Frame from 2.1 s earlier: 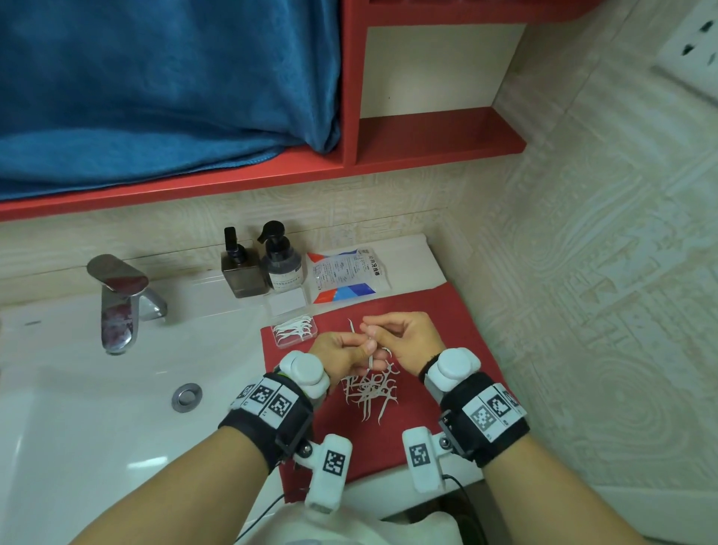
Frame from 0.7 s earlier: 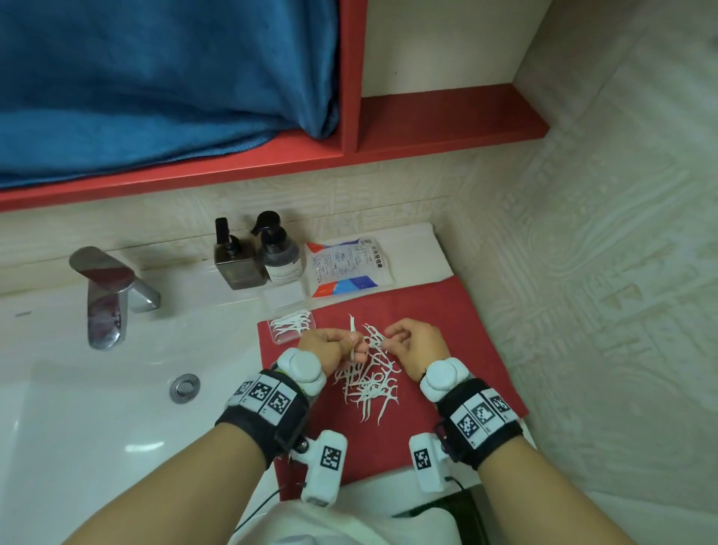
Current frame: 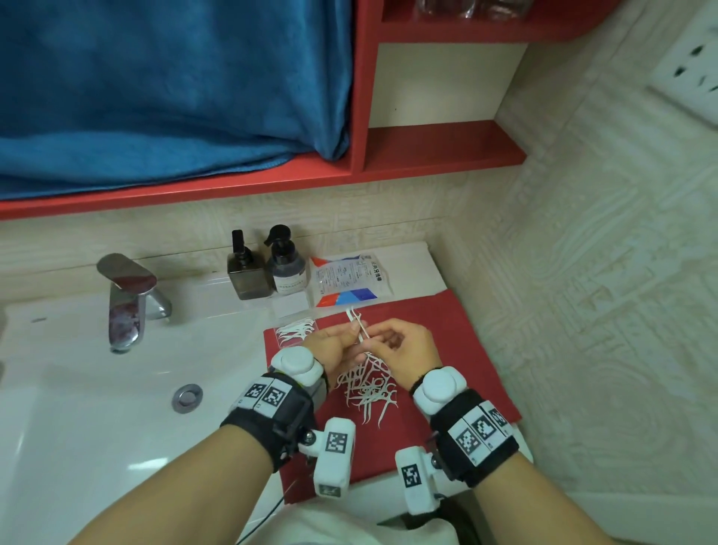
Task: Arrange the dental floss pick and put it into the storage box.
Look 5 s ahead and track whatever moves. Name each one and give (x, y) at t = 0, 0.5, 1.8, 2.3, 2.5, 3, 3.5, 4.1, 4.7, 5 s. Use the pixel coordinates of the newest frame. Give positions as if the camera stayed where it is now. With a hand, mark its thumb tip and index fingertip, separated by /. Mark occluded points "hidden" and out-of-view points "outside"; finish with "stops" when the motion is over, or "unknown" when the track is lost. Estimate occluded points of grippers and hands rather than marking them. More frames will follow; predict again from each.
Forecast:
bunch of white floss picks: (357, 326) (360, 329) (367, 337) (364, 340) (359, 341) (364, 340) (362, 342) (370, 346) (381, 348) (382, 354)
left hand: (360, 326)/(367, 326) (364, 327)/(372, 328) (371, 339)/(378, 342) (368, 338)/(377, 342) (364, 341)/(371, 344) (367, 344)/(373, 347) (368, 347)/(372, 349) (375, 346)/(380, 347) (385, 347)/(393, 350) (387, 352)/(393, 357)
right hand: (363, 343)/(365, 335) (362, 350)/(365, 343) (411, 349)/(404, 342) (409, 344)/(401, 343) (398, 335)/(397, 339) (376, 333)/(371, 321) (372, 337)/(366, 324) (374, 340)/(373, 324) (377, 334)/(379, 324) (384, 348)/(386, 333)

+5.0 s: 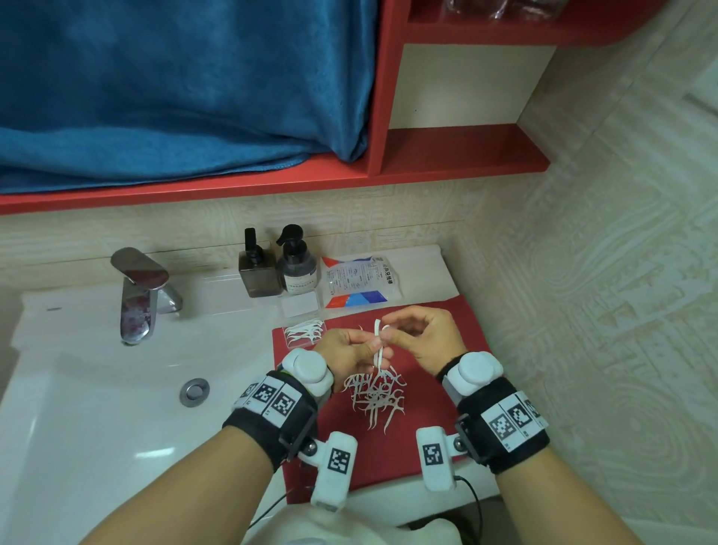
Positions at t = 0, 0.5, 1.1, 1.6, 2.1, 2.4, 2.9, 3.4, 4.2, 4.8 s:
bunch of white floss picks: (378, 342) (377, 345) (358, 329) (356, 332) (351, 336) (347, 337) (351, 337) (368, 340) (360, 331) (360, 332)
left hand: (383, 340)/(388, 344) (383, 343)/(389, 349) (363, 331)/(368, 334) (359, 333)/(365, 336) (354, 337)/(359, 337) (349, 337)/(352, 338) (353, 338)/(356, 338) (371, 339)/(380, 341) (362, 333)/(368, 336) (361, 336)/(366, 340)
right hand: (380, 335)/(382, 322) (377, 332)/(376, 320) (373, 358)/(383, 346) (390, 346)/(390, 340) (359, 329)/(359, 324) (356, 338)/(348, 327) (361, 338)/(355, 327) (374, 326)/(371, 318) (381, 356)/(387, 340) (382, 347)/(386, 347)

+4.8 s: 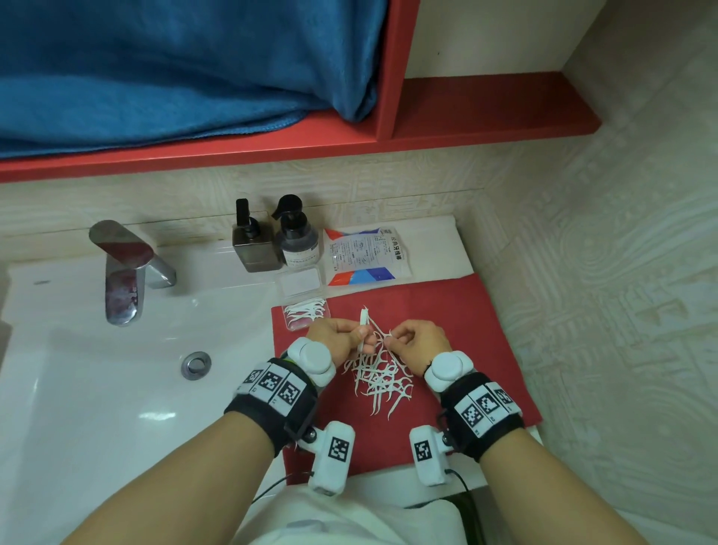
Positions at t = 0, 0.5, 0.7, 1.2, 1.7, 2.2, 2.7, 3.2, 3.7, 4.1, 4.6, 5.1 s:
bunch of white floss picks: (363, 326) (359, 333) (356, 334) (354, 315) (358, 312) (371, 330) (374, 330) (367, 326) (362, 328) (356, 324) (361, 318) (355, 323)
left hand: (365, 330)/(370, 333) (362, 335)/(367, 338) (360, 335)/(364, 340) (354, 315)/(363, 315) (360, 310)/(370, 309) (372, 328)/(377, 339) (378, 330)/(383, 336) (371, 327)/(375, 335) (366, 330)/(369, 336) (359, 324)/(364, 329) (365, 320)/(367, 322) (358, 324)/(363, 329)
right hand: (386, 340)/(390, 340) (378, 337)/(382, 335) (381, 326)/(379, 324) (363, 322)/(362, 311) (363, 323)/(364, 310) (371, 317)/(371, 307) (381, 313)/(377, 303) (392, 364)/(390, 351) (384, 349)/(390, 350) (378, 336)/(379, 338) (372, 338)/(374, 349) (369, 334)/(375, 340)

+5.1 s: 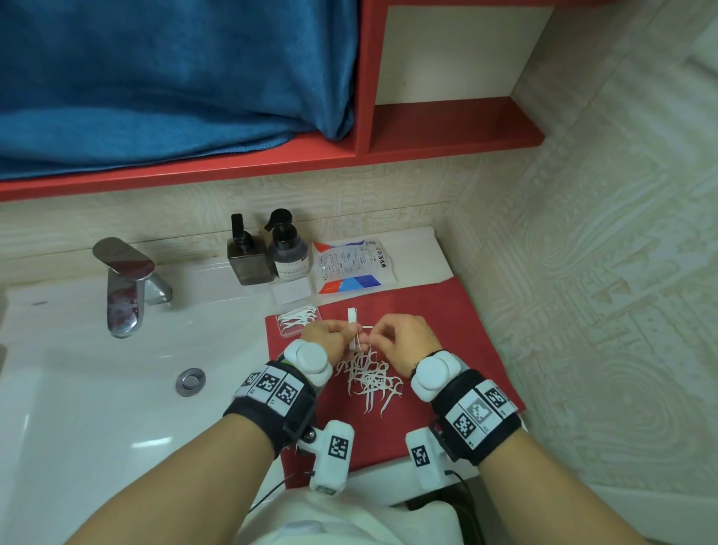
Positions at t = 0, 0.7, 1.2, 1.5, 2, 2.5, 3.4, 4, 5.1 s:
bunch of white floss picks: (352, 326) (346, 332) (318, 330) (299, 328) (289, 331) (286, 323) (283, 311) (290, 298) (305, 304)
left hand: (355, 326)/(360, 331) (350, 333)/(357, 339) (330, 336)/(334, 340) (314, 339)/(322, 343) (314, 355)/(319, 359) (310, 343)/(318, 347) (300, 335)/(301, 341) (293, 318)/(286, 314) (315, 327)/(293, 312)
right hand: (366, 336)/(372, 342) (369, 330)/(366, 321) (338, 344)/(353, 333) (331, 339)/(320, 337) (313, 355)/(319, 338) (312, 340)/(310, 323) (305, 332)/(306, 325) (315, 313)/(318, 307) (330, 320)/(339, 306)

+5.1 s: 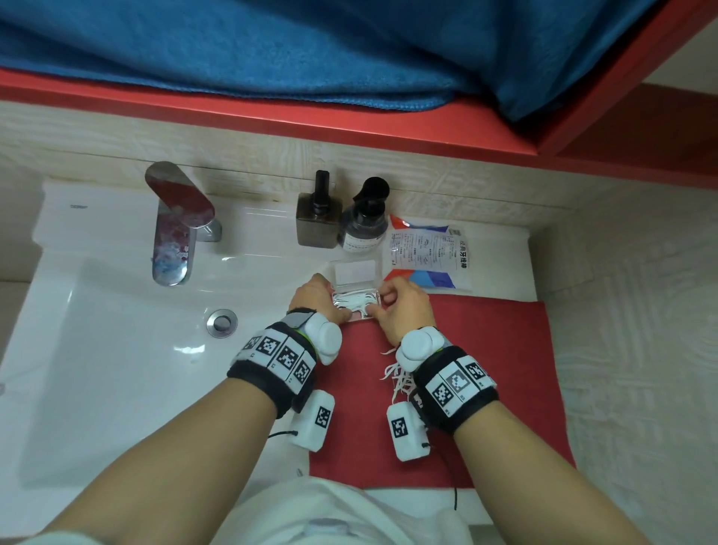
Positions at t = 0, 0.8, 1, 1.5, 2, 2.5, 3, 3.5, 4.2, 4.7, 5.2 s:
bunch of white floss picks: (356, 300) (409, 339) (411, 340) (414, 329) (314, 297) stops
small bunch of white floss picks: hidden hidden hidden hidden hidden hidden (378, 311) (392, 317) (373, 311) (371, 332) (358, 338)
left hand: (351, 314)/(328, 292) (385, 339)/(371, 309) (388, 336)/(374, 303) (390, 315)/(371, 282) (371, 290)/(368, 284) (354, 316)/(353, 318) (363, 309)/(358, 284) (391, 323)/(394, 321) (372, 316)/(376, 321) (368, 337)/(375, 345) (357, 342)/(361, 348)
right hand: (368, 308)/(379, 295) (400, 343)/(407, 321) (406, 334)/(413, 324) (411, 317)/(418, 306) (438, 319)/(424, 309) (383, 335)/(385, 326) (399, 314)/(395, 316) (399, 305)/(399, 297) (401, 347)/(390, 328) (392, 374)/(396, 371) (381, 368)/(385, 364)

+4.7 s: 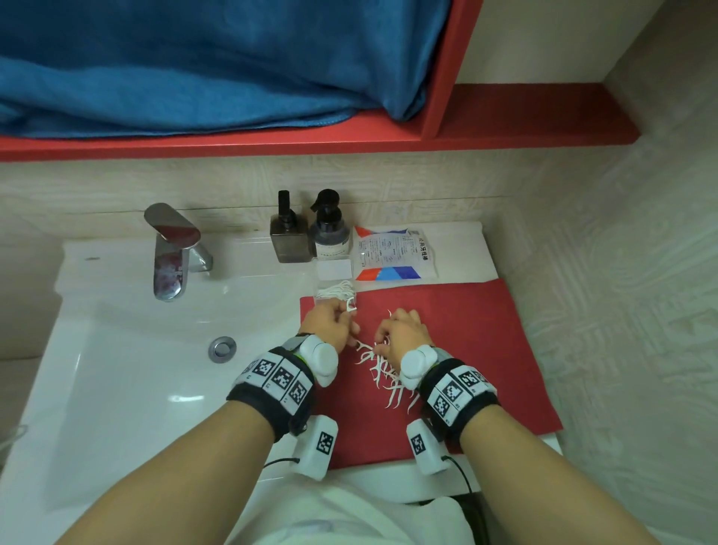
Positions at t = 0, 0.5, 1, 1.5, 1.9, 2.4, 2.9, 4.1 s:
small bunch of white floss picks: (350, 308) (339, 315) (321, 323) (324, 319) (364, 318) (387, 305) (346, 275) (362, 276)
white floss pick: hidden hidden hidden hidden hidden hidden (353, 307) (367, 291)
left hand: (348, 313)/(354, 318) (338, 319)/(343, 325) (317, 326)/(322, 329) (321, 321)/(329, 326) (361, 324)/(371, 328) (388, 305)/(393, 309) (348, 280)/(348, 285) (362, 281)/(363, 284)
right hand: (374, 349)/(378, 345) (362, 341)/(366, 337) (327, 324)/(328, 319) (327, 315)/(328, 310) (363, 314)/(369, 306) (386, 293)/(388, 284) (379, 307)/(374, 296) (373, 289)/(365, 289)

